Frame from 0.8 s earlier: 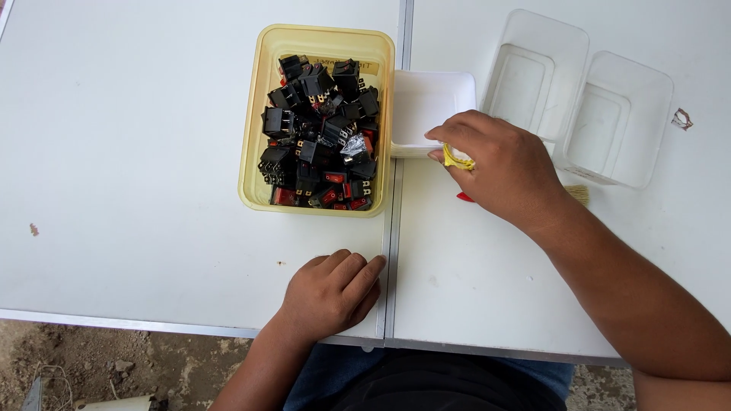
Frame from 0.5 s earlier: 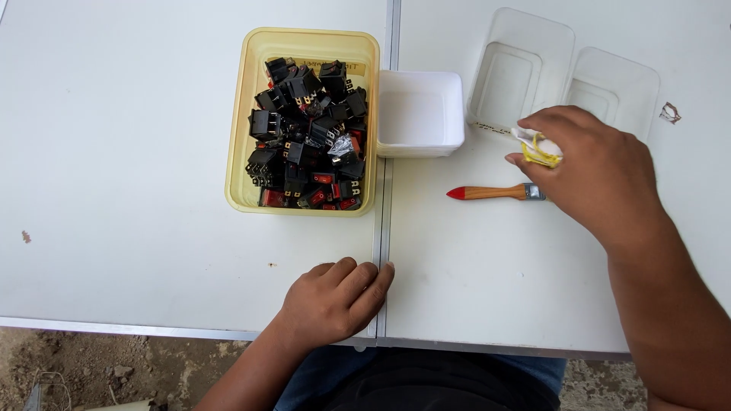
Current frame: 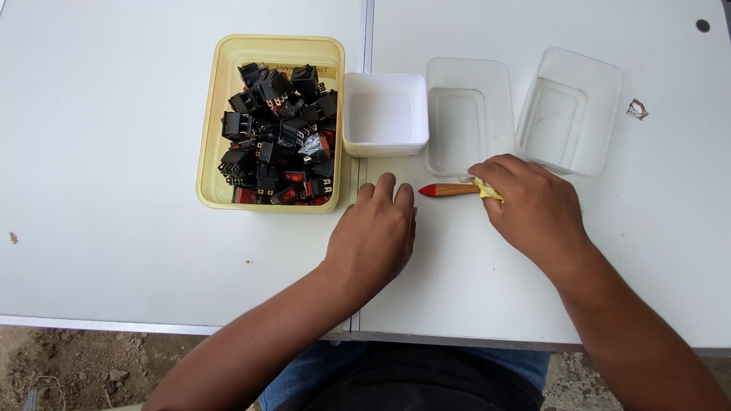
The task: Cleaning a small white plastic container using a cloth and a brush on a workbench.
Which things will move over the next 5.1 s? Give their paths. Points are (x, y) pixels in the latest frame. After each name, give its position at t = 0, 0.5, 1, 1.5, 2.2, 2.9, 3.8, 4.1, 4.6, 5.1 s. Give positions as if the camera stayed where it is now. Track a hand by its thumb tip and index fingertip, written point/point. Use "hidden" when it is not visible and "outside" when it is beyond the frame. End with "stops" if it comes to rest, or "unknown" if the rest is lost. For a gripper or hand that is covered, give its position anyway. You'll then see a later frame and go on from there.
white cloth with yellow trim: (488, 190) (483, 184) (578, 185) (568, 205) (605, 209) (567, 207) (510, 212) (467, 172) (498, 214) (471, 217)
stack of small white plastic containers: (385, 113) (386, 96) stops
clear rectangular plastic container: (569, 111) (569, 111) (569, 111) (553, 111) stops
left hand: (401, 219)/(397, 204) (396, 184)/(392, 168) (430, 193)/(463, 162) (429, 202)/(449, 180) (429, 201)/(456, 166) (417, 195)/(445, 177) (483, 229)/(481, 218) (434, 185)/(440, 169) (460, 207)/(463, 184) (452, 188)/(444, 181)
right hand: (493, 194)/(480, 172) (492, 193)/(477, 169) (550, 179)/(566, 150) (558, 183)/(540, 172) (587, 185)/(583, 143) (543, 184)/(539, 172) (549, 211)/(547, 167) (496, 265)/(544, 156) (543, 177)/(584, 133) (490, 201)/(504, 170)

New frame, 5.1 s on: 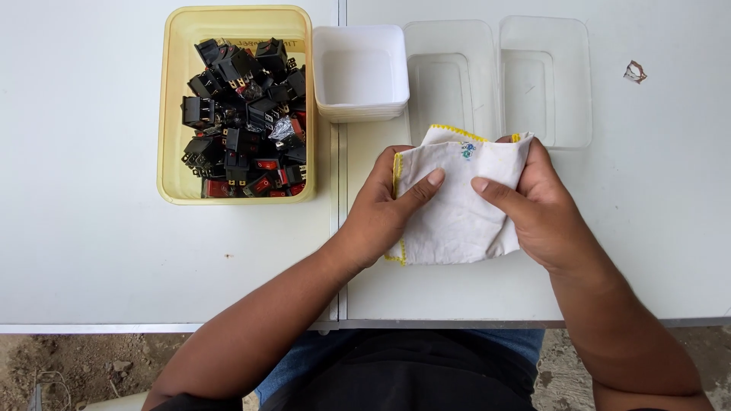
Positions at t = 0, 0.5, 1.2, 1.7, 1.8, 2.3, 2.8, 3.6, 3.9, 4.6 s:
white cloth with yellow trim: (457, 200) (457, 237) (445, 175) (464, 196) (480, 204) (475, 235) (460, 192) (453, 193) (454, 195) (354, 176)
left hand: (435, 170)/(428, 162) (447, 230)/(452, 212) (420, 180)/(414, 147) (378, 204)/(419, 201) (389, 217)/(434, 215) (459, 241)/(473, 197) (435, 194)/(438, 169) (449, 200)/(425, 158) (435, 200)/(431, 206) (349, 289)/(347, 280)
right hand: (477, 182)/(491, 148) (470, 207)/(477, 139) (495, 184)/(485, 148) (536, 180)/(521, 183) (543, 170)/(518, 171) (481, 220)/(484, 150) (473, 199)/(465, 162) (467, 202)/(488, 188) (470, 198)/(484, 183) (373, 184)/(358, 161)

